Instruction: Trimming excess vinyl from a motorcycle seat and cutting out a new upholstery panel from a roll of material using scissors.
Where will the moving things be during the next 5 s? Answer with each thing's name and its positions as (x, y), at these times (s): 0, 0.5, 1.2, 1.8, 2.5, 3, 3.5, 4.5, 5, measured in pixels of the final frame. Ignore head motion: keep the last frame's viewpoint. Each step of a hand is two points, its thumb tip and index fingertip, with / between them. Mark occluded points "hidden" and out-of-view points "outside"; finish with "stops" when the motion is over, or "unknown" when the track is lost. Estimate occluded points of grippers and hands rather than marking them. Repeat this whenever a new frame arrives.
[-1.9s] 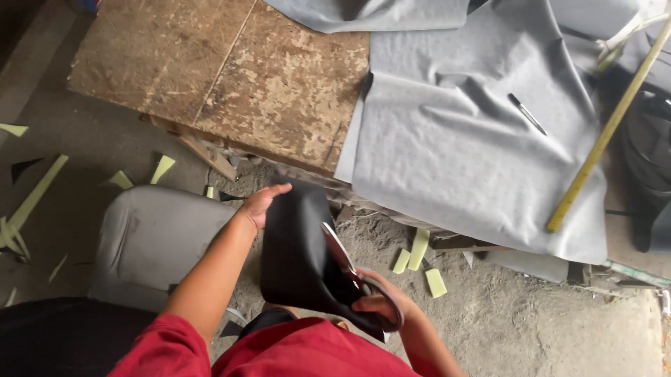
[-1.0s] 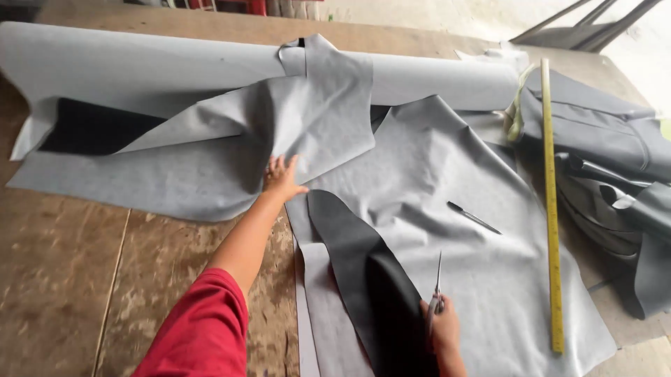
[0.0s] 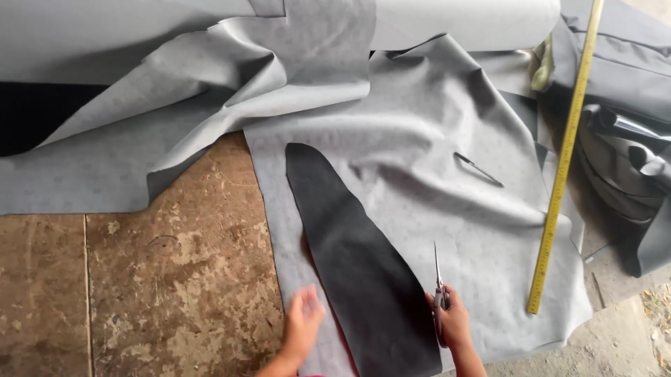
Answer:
black vinyl pattern panel: (362, 267) (353, 254) (393, 282) (378, 286) (373, 270) (370, 265) (366, 259) (337, 263) (339, 264)
dark-handled scissors: (440, 293) (559, 250) (571, 255) (509, 224) (519, 224) stops
gray vinyl sheet: (430, 204) (430, 204) (430, 204) (430, 204) (430, 204) (409, 142) (428, 180) stops
gray vinyl roll with loose end: (236, 73) (236, 73) (236, 73) (236, 73) (236, 73) (217, 64) (305, 250) stops
left hand: (321, 308)/(312, 287) (343, 313)/(321, 300) (400, 336)/(381, 337) (409, 368)/(388, 368) (350, 350)/(352, 336) unknown
right hand: (427, 296)/(439, 289) (564, 254)/(580, 252) (592, 271)/(599, 259) (528, 245)/(528, 228) (321, 162)/(312, 148) (248, 118)/(253, 75) (327, 174)/(338, 160) (306, 154)/(296, 138) (297, 144)/(293, 129)

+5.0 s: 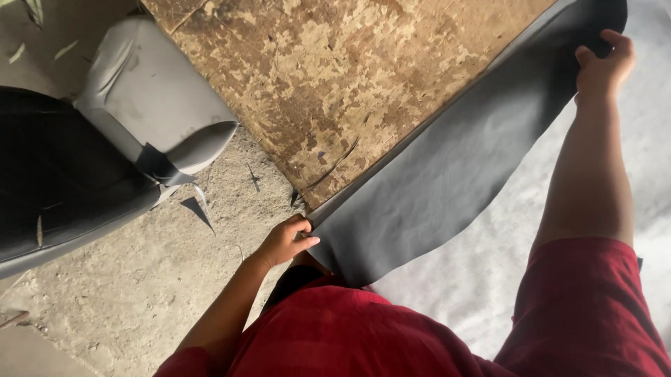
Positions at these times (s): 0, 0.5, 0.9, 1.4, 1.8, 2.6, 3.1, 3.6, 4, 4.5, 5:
black vinyl pattern panel: (456, 168) (451, 165) (452, 165) (450, 167) (444, 169) (441, 173) (425, 205) (414, 216) (428, 197) (425, 190) (426, 182)
gray vinyl sheet: (514, 241) (514, 241) (637, 199) (523, 220) (633, 213) (598, 227) (515, 280) (496, 310) (548, 311) stops
left hand: (317, 240)/(306, 238) (301, 255)/(283, 259) (316, 240)/(305, 239) (301, 251)/(290, 253) (299, 253)/(296, 245) (303, 250)/(295, 243) (302, 259)/(307, 251) (298, 260)/(303, 255) (294, 262)/(316, 248) (307, 265)/(313, 245) (321, 272)/(327, 267)
right hand: (579, 47)/(604, 28) (566, 56)/(591, 34) (562, 60)/(587, 38) (564, 59)/(590, 36) (565, 61)/(591, 39) (547, 113)/(576, 114) (390, 274)/(423, 268) (387, 278)/(423, 271) (399, 271)/(425, 272) (468, 267)/(497, 270) (610, 313)/(633, 315)

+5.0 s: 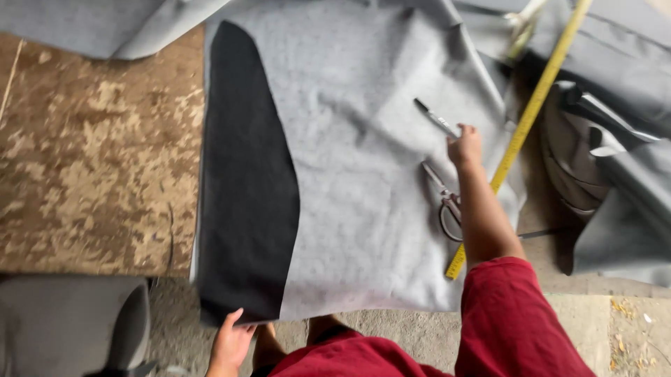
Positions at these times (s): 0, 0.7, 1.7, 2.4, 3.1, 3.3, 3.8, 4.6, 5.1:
black vinyl pattern panel: (250, 178) (239, 177) (249, 202) (252, 197) (252, 196) (248, 193) (240, 194) (238, 190) (236, 181)
dark-handled scissors: (447, 199) (446, 193) (270, 372) (272, 365) (289, 315) (286, 315) (275, 299) (281, 258) (286, 234)
gray vinyl sheet: (362, 168) (357, 166) (376, 210) (384, 207) (382, 196) (384, 187) (375, 178) (371, 173) (375, 165)
left hand: (241, 308)/(246, 301) (255, 315)/(250, 312) (264, 310)/(259, 310) (268, 310)/(261, 303) (269, 315)/(263, 314) (268, 316)/(262, 314) (258, 321)/(255, 323) (253, 323)/(248, 321) (250, 323)/(243, 318)
right hand: (448, 136)/(459, 123) (455, 219)/(459, 192) (259, 361)/(261, 363) (263, 355)/(263, 358) (286, 300)/(287, 304) (277, 301)/(281, 303) (267, 283)/(266, 295) (271, 244)/(274, 266) (275, 220)/(280, 237)

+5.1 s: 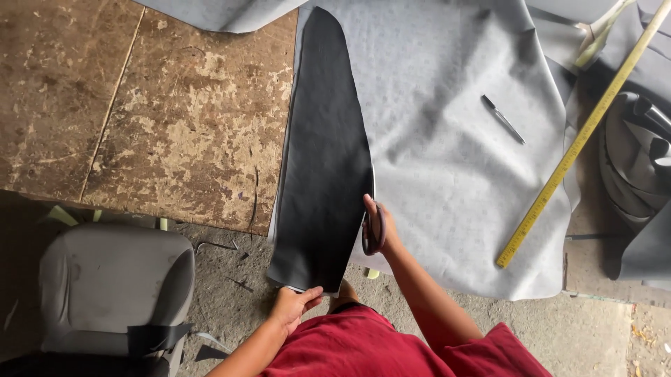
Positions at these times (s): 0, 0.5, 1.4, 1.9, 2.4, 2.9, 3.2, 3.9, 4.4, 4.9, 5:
black vinyl pattern panel: (327, 157) (323, 161) (325, 159) (324, 159) (319, 136) (320, 142) (319, 131) (319, 126) stops
dark-handled scissors: (373, 209) (378, 190) (377, 154) (374, 148) (363, 152) (368, 144) (364, 129) (360, 100) (356, 81) (350, 62) (350, 63)
gray vinyl sheet: (451, 157) (443, 157) (447, 149) (444, 151) (436, 137) stops
left hand: (323, 290)/(316, 285) (320, 291)/(314, 290) (319, 293)/(316, 290) (316, 297)/(313, 295) (292, 248)/(290, 248) (331, 196)/(333, 178) stops
right hand: (366, 195)/(364, 212) (368, 173)/(371, 192) (366, 138)/(367, 164) (361, 130)/(360, 144) (348, 140)/(353, 150) (356, 124)/(362, 143) (352, 116)/(360, 133) (347, 82)/(353, 102) (341, 60)/(347, 84) (336, 43)/(346, 67) (335, 40)/(344, 64)

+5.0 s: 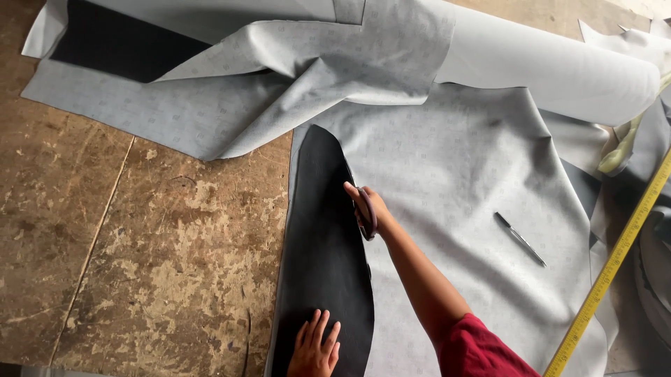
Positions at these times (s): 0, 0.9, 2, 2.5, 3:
dark-handled scissors: (361, 201) (358, 165) (356, 129) (345, 119) (333, 124)
right hand: (345, 181)/(355, 198) (341, 153)/(355, 166) (344, 137)/(352, 139) (342, 134)/(335, 125) (326, 141)/(330, 128)

